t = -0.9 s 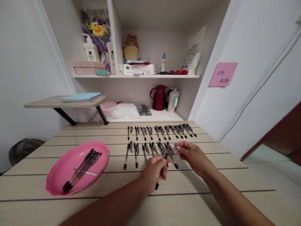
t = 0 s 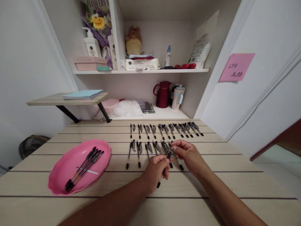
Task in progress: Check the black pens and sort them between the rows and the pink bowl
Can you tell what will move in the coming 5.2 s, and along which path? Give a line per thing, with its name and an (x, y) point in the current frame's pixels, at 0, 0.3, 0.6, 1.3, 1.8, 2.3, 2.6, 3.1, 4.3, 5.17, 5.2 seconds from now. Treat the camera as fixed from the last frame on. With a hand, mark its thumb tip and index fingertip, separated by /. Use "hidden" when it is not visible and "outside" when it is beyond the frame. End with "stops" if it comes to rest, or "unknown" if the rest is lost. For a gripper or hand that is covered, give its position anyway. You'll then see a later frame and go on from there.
black pen: (164, 169) (165, 166) (168, 160) (167, 159) (169, 160) (168, 160) (169, 160) (166, 167) (170, 161) stops
clear and black pen cap: hidden hidden hidden hidden hidden hidden hidden (183, 145) (177, 151) stops
left hand: (170, 160)/(172, 163) (171, 162)/(174, 165) (172, 162)/(175, 164) (172, 162)/(175, 164) (173, 163)/(176, 166) (172, 163)/(173, 166) (171, 163)/(173, 166) (171, 161)/(173, 157) (172, 167)/(175, 169) (173, 165)/(173, 174) (173, 165)/(173, 174)
right hand: (173, 147)/(171, 145) (173, 150)/(170, 148) (173, 150)/(171, 151) (173, 152)/(170, 153) (175, 150)/(172, 151) (174, 152)/(171, 151) (175, 149)/(173, 151) (185, 147)/(185, 144) (174, 153)/(173, 151) (175, 158)/(173, 156) (175, 158)/(173, 156)

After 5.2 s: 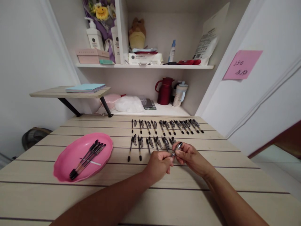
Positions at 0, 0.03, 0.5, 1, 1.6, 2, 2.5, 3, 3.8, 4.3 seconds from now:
black pen: (172, 155) (172, 155) (163, 136) (90, 139) (96, 144) hidden hidden hidden hidden hidden
black pen: (178, 158) (178, 158) (178, 158) (178, 158) (178, 158) (177, 155) (167, 168) (165, 174) (162, 161) (163, 159)
clear and black pen cap: (179, 147) (179, 147) (171, 130) (95, 134) hidden hidden hidden hidden hidden hidden
left hand: (174, 159)/(173, 167) (173, 159)/(173, 167) (163, 143)/(164, 144) (88, 142)/(89, 142) (99, 143)/(100, 142) (154, 162)/(157, 162) (159, 146)/(158, 149) (165, 156)/(162, 160) stops
right hand: (176, 152)/(173, 150) (176, 152)/(173, 150) (189, 137)/(186, 141) (183, 144)/(183, 147) (181, 145)/(183, 150) (177, 153)/(180, 158) (175, 145)/(176, 147) (181, 149)/(180, 143) (167, 137)/(166, 134) (167, 140)/(165, 137)

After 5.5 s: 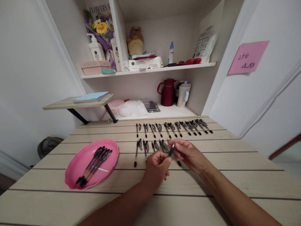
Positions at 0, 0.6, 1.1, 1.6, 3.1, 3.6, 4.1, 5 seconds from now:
black pen: (168, 157) (169, 156) (170, 156) (170, 157) (167, 156) (166, 151) (106, 141) hidden
black pen: (178, 161) (178, 161) (178, 161) (178, 161) (178, 161) (178, 161) (178, 161) (173, 156)
clear and black pen cap: hidden hidden hidden hidden (172, 146) (170, 143) (111, 135) hidden
left hand: (172, 159)/(169, 162) (172, 160)/(169, 163) (172, 160)/(169, 163) (172, 160)/(169, 163) (170, 160)/(168, 162) (167, 155)/(166, 157) (107, 145)/(106, 146) (159, 165)/(160, 165)
right hand: (175, 145)/(170, 145) (176, 144)/(171, 146) (174, 146)/(173, 149) (178, 141)/(175, 147) (171, 151)/(171, 150) (174, 144)/(171, 142) (180, 146)/(182, 150) (173, 157)/(180, 161)

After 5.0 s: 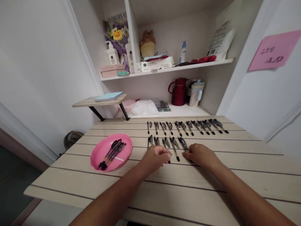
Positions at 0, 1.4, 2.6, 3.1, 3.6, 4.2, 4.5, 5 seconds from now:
black pen: (184, 148) (173, 151) (177, 146) (179, 143) (180, 143) (180, 144) (180, 144) (177, 144)
left hand: (170, 156)/(171, 157) (181, 153)/(180, 157) (179, 155)/(180, 160) (180, 153)/(181, 158) (180, 154)/(181, 159) (180, 155)/(180, 159) (180, 155)/(180, 159) (178, 153)/(178, 158)
right hand: (185, 152)/(192, 157) (188, 138)/(186, 138) (184, 140)/(187, 144) (185, 140)/(181, 140) (185, 140)/(181, 141) (185, 140)/(181, 141) (185, 139)/(182, 143) (186, 138)/(183, 140)

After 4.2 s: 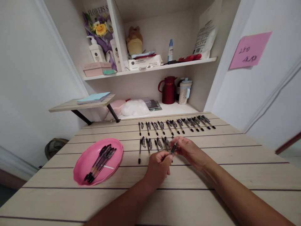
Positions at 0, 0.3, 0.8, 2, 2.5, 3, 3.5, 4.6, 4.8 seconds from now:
black pen: (171, 153) (171, 153) (169, 153) (166, 144) (163, 147) (156, 139) (101, 152) hidden hidden
clear and black pen cap: hidden hidden hidden (171, 131) (166, 137) (161, 131) (107, 144) hidden hidden
left hand: (172, 157)/(173, 162) (172, 157)/(172, 162) (170, 155)/(170, 161) (166, 152)/(167, 156) (164, 153)/(167, 153) (154, 144)/(156, 140) (99, 153)/(100, 152) (173, 156)/(169, 147) (169, 155)/(166, 144)
right hand: (177, 141)/(173, 143) (176, 141)/(174, 144) (177, 140)/(175, 141) (171, 130)/(171, 130) (165, 139)/(163, 139) (174, 132)/(173, 135) (171, 148)/(170, 141) (177, 141)/(177, 142) (176, 137)/(177, 138)

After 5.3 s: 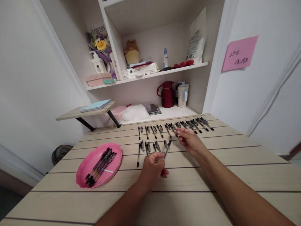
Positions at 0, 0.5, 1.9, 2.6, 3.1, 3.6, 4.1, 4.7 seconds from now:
black pen: (166, 153) (167, 152) (161, 150) (160, 150) (160, 150) (154, 148) (157, 150) (155, 139)
clear and black pen cap: (166, 144) (166, 144) hidden hidden hidden (166, 145) (172, 132) (161, 128)
left hand: (166, 161)/(166, 157) (165, 161)/(166, 157) (163, 156)/(163, 155) (163, 156)/(162, 155) (162, 157)/(161, 154) (158, 154)/(157, 152) (162, 157)/(160, 156) (158, 145)/(157, 144)
right hand: (176, 133)/(176, 131) (172, 136)/(172, 134) (166, 141)/(165, 142) (164, 143)/(164, 144) (166, 141)/(163, 142) (166, 142)/(168, 142) (170, 136)/(174, 137) (159, 132)/(161, 128)

